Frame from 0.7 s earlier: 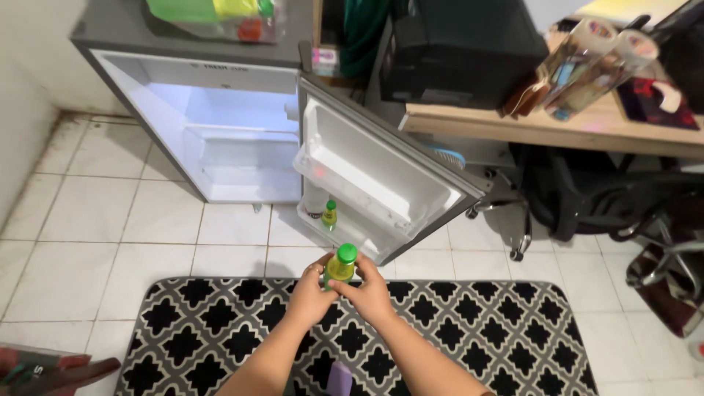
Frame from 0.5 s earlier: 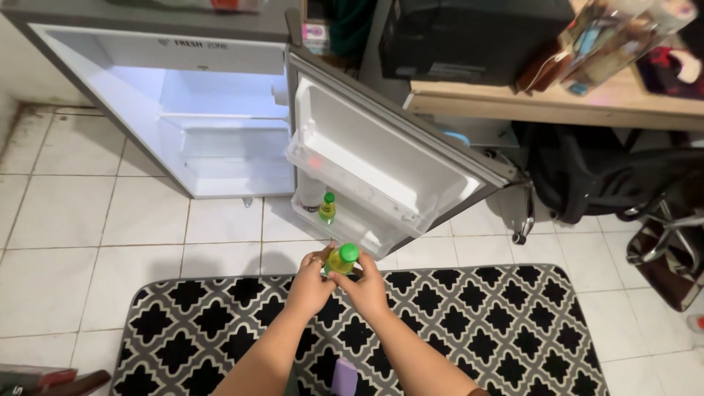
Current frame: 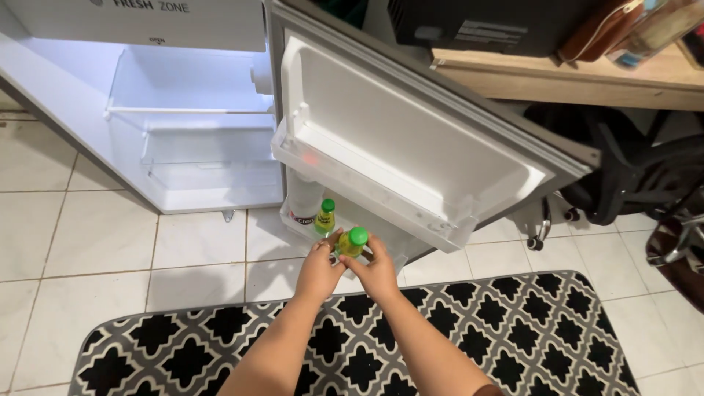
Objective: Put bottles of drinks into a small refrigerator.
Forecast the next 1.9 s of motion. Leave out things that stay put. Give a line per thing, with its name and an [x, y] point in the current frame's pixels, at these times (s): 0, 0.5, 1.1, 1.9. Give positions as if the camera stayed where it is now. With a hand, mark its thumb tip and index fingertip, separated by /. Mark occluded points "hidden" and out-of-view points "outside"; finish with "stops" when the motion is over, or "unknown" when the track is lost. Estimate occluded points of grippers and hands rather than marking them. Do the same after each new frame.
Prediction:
left hand: [347, 260]/[340, 227] [346, 252]/[340, 222] [344, 251]/[338, 231] [334, 268]/[321, 242]

